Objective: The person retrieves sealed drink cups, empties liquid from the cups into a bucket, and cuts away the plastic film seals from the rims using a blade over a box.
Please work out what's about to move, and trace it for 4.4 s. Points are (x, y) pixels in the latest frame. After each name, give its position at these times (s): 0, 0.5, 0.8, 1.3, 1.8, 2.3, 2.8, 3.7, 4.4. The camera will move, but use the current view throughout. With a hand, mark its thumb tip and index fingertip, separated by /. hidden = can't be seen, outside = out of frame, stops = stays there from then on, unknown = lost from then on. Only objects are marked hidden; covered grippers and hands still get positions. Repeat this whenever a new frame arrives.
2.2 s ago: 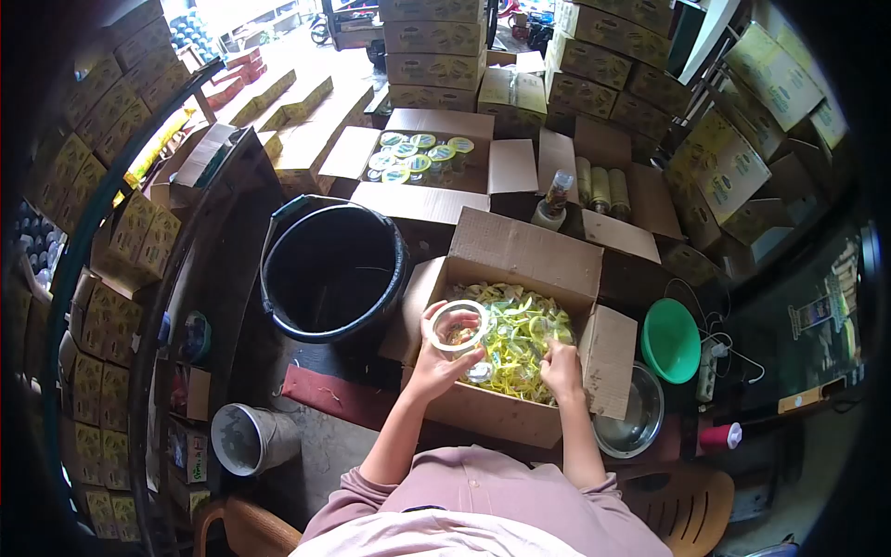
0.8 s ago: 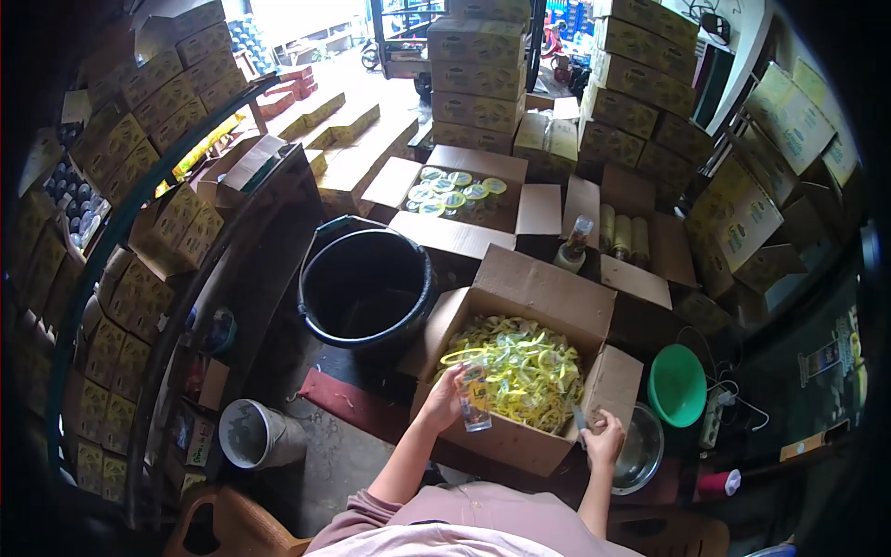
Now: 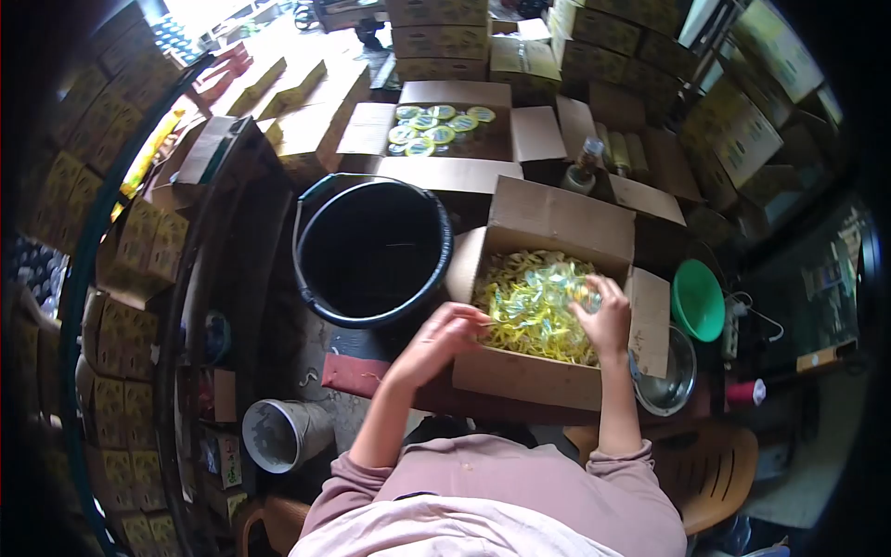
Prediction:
clear plastic drink cup with yellow rim: (560, 291) (585, 245) (619, 202) (586, 156) stops
clear plastic drink cup with yellow rim: hidden hidden hidden hidden hidden hidden hidden (478, 143) (538, 220)
left hand: (461, 318)/(475, 317) (362, 277)/(342, 261) (371, 275)/(353, 260) (375, 270)/(357, 255) (375, 270)/(358, 257) (365, 273)/(349, 263) (365, 275)/(343, 264) (359, 283)/(342, 274) (495, 287)/(495, 273)
right hand: (576, 305)/(588, 284) (589, 262)/(618, 244) (618, 207)/(657, 176) (581, 156)/(594, 114) (605, 123)/(595, 106) (431, 197)/(427, 156) (435, 210)/(443, 158) (468, 145)/(480, 138) (558, 238)/(573, 219)

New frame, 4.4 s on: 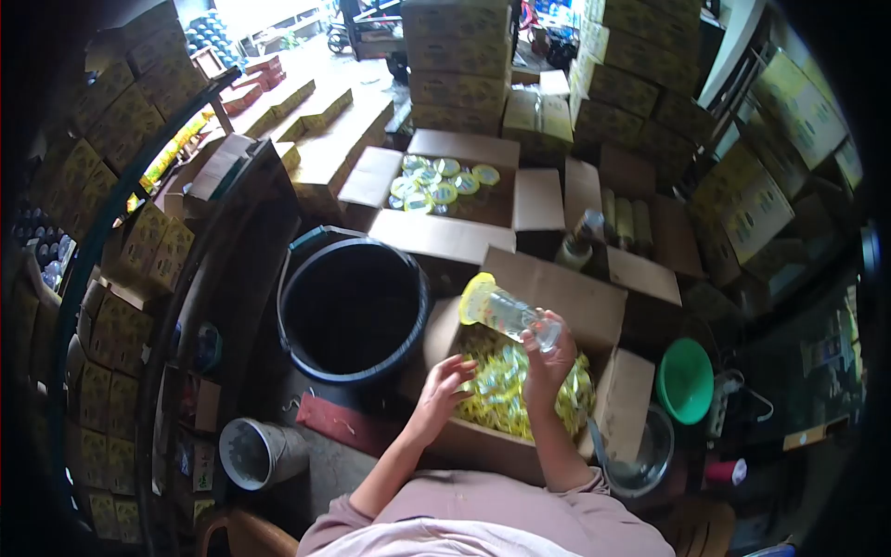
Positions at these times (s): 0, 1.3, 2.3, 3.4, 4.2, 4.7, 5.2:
small metal knife: (597, 443) (595, 437) (601, 415) (560, 402) (343, 315) (335, 308) (342, 311)
clear plastic drink cup with yellow rim: (507, 312) (516, 430) (516, 426) (530, 407) (330, 324) (337, 318) (341, 319)
left hand: (453, 374)/(460, 357) (535, 440)/(528, 418) (535, 440)/(526, 414) (551, 422)/(530, 381) (363, 331)/(321, 303) (361, 328)/(324, 298) (364, 331)/(328, 298)
right hand: (524, 334)/(545, 313) (600, 448)/(605, 445) (602, 430)/(604, 424) (584, 418)/(579, 408) (353, 331)/(338, 313) (344, 324)/(325, 309) (349, 333)/(338, 318)

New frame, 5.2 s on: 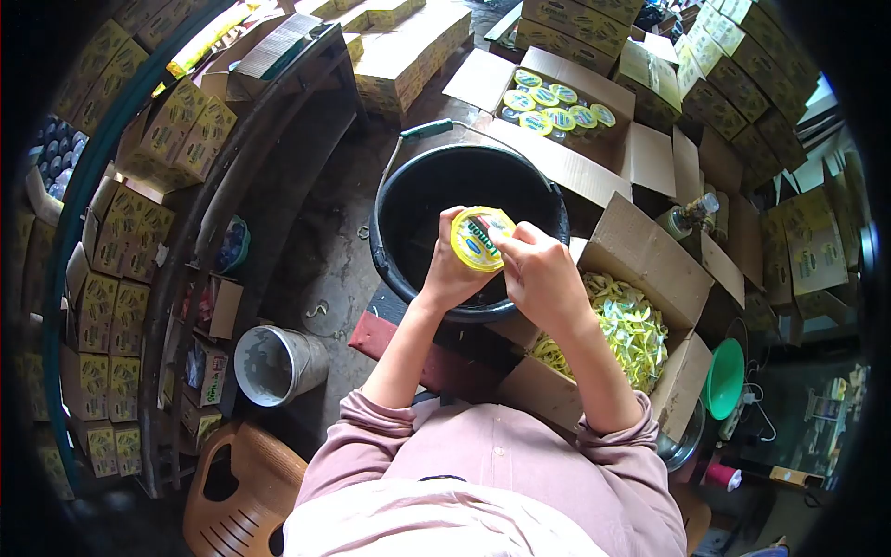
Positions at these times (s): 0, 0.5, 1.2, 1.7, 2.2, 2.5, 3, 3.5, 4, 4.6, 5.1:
small metal knife: (489, 231) (526, 270) (501, 248) (503, 246) (520, 246) (572, 259) (573, 308) (571, 311) (571, 312) (570, 313) (580, 317)
clear plastic drink cup with yellow rim: (482, 241) (482, 240) (489, 254) (489, 253) (493, 253) (491, 248) (445, 242) (441, 221) (436, 204) (435, 219) (415, 260)
left hand: (508, 261)/(469, 211) (505, 258)/(475, 211) (505, 283)/(501, 231) (507, 280)/(499, 233) (511, 280)/(502, 234) (505, 269)/(496, 230) (466, 262)/(472, 224) (448, 255)/(462, 219) (438, 237)/(453, 204) (447, 246)/(454, 207) (418, 280)/(405, 248)
right hand: (511, 266)/(497, 243) (561, 293)/(538, 272) (531, 256)/(502, 250) (535, 258)/(505, 252) (562, 251)/(533, 248) (599, 273)/(582, 256) (585, 323)/(582, 302) (584, 329)/(583, 310) (580, 330)/(581, 311) (580, 332)/(580, 311) (591, 338)/(592, 317)

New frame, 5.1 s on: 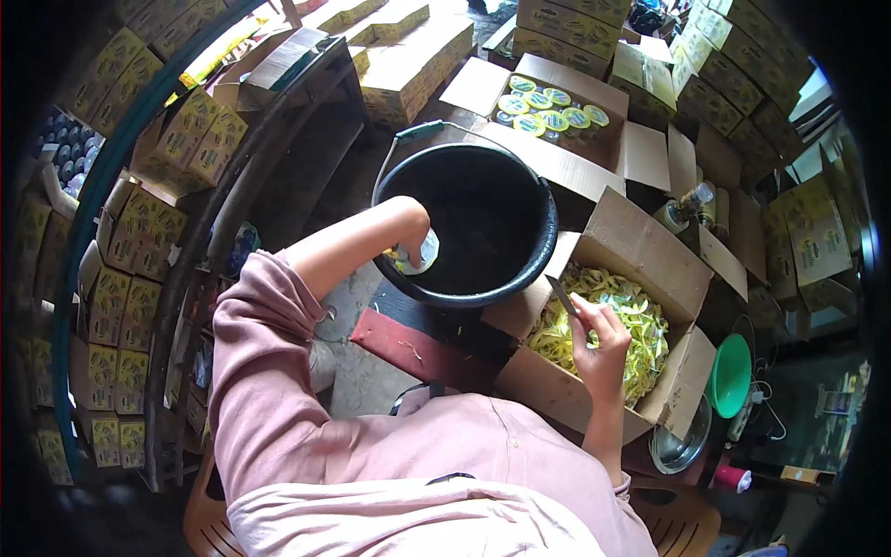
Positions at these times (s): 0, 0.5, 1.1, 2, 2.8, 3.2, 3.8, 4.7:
small metal knife: (564, 297) (559, 296) (561, 296) (558, 296) (553, 284) (543, 276) (550, 256) (516, 213)
clear plastic drink cup with yellow rim: (409, 251) (413, 254) (420, 252) (423, 263) (425, 258) (430, 251) (477, 206) (483, 232)
left hand: (411, 269)/(400, 240) (413, 283)/(400, 254) (423, 280)/(402, 250) (427, 288)/(411, 261) (420, 287)/(429, 245) (426, 278)/(432, 234) (475, 234)/(475, 190) (495, 263)/(480, 201)
right hand: (577, 318)/(575, 296) (575, 316)/(572, 295) (577, 318)/(575, 297) (573, 317)/(572, 296) (567, 310)/(568, 285) (559, 302)/(557, 279) (557, 280)/(563, 259) (542, 228)/(536, 211)

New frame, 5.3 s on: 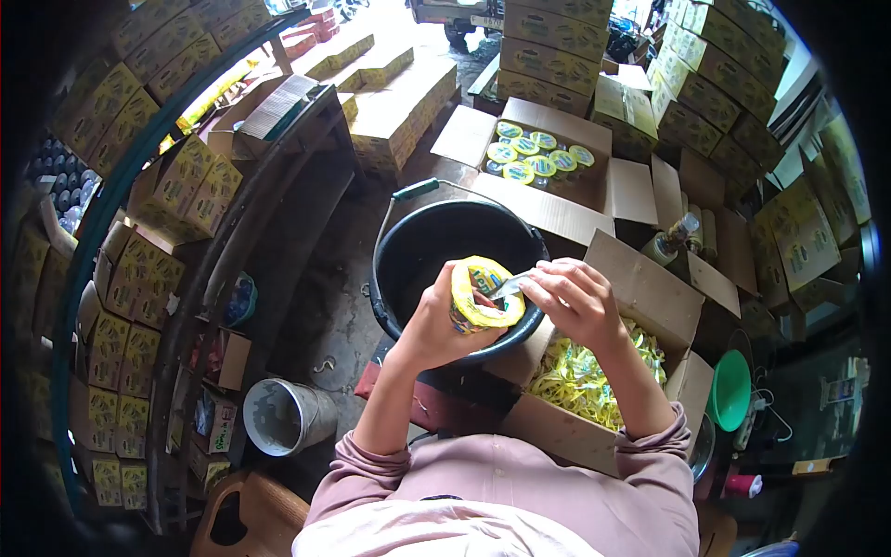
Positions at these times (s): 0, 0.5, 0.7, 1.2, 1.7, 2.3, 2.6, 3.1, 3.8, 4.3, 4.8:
small metal knife: (512, 285) (505, 294) (510, 295) (522, 290) (526, 278) (523, 284) (518, 293) (547, 309) (692, 382) (711, 403) (708, 408)
clear plastic drink cup with yellow rim: (483, 297) (484, 306) (486, 306) (491, 320) (498, 302) (496, 294) (504, 309) (517, 340) (677, 388) (691, 401) (692, 421)
left hand: (503, 327)/(480, 274) (503, 338)/(496, 287) (504, 336)/(494, 285) (506, 357)/(512, 299) (506, 332)/(503, 274) (516, 320)/(502, 273) (518, 340)/(520, 303) (520, 375)/(541, 348) (678, 413)/(689, 358) (689, 426)/(700, 385) (692, 448)/(701, 420)
right hand: (537, 296)/(529, 283) (531, 300)/(521, 282) (538, 295)/(526, 276) (539, 300)/(535, 274) (540, 291)/(536, 261) (545, 293)/(535, 266) (541, 297)/(533, 271) (558, 319)/(561, 294) (704, 385)/(722, 369) (720, 402)/(738, 392) (716, 407)/(733, 394)

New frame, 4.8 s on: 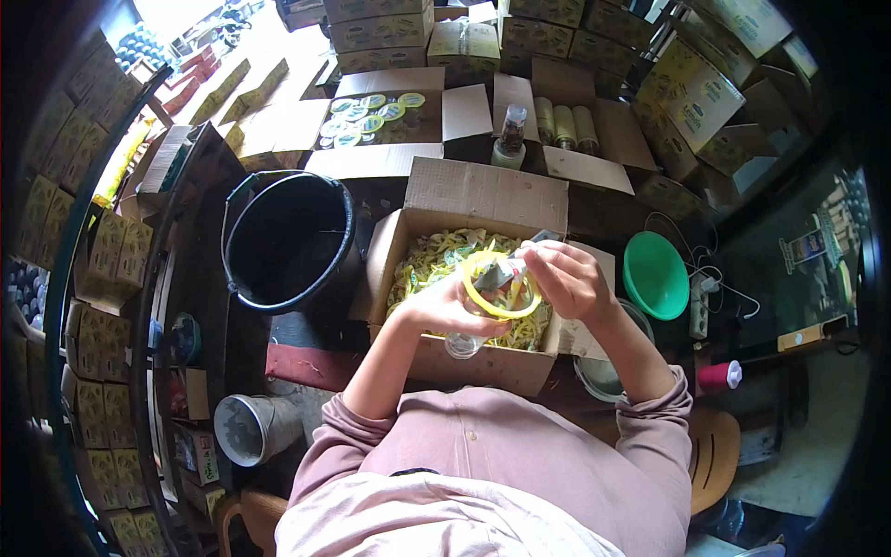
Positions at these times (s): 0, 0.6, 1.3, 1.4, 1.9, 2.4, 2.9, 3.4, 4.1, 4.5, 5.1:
small metal knife: (497, 276) (496, 245) (497, 269) (495, 271) (495, 277) (490, 278) (501, 251) (508, 266) (496, 272) (537, 217) (542, 263)
clear plastic drink cup with yellow rim: (490, 298) (490, 261) (490, 297) (488, 300) (486, 310) (481, 314) (499, 270) (504, 298) (481, 314) (475, 303) (467, 281)
left hand: (502, 331)/(514, 296) (500, 290)/(490, 229) (501, 323)/(515, 274) (498, 329)/(516, 283) (486, 330)/(518, 319) (452, 294)/(518, 332) (514, 307)/(505, 236) (529, 325)/(524, 257) (467, 335)/(520, 315) (463, 351)/(510, 308) (470, 325)/(481, 248)
right hand: (528, 275)/(520, 247) (535, 251)/(524, 219) (521, 272)/(516, 242) (518, 273)/(515, 245) (508, 281)/(510, 261) (501, 279)/(502, 259) (526, 253)/(518, 236) (523, 266)/(518, 245) (513, 266)/(511, 248) (565, 216)/(557, 202) (567, 269)/(551, 252)

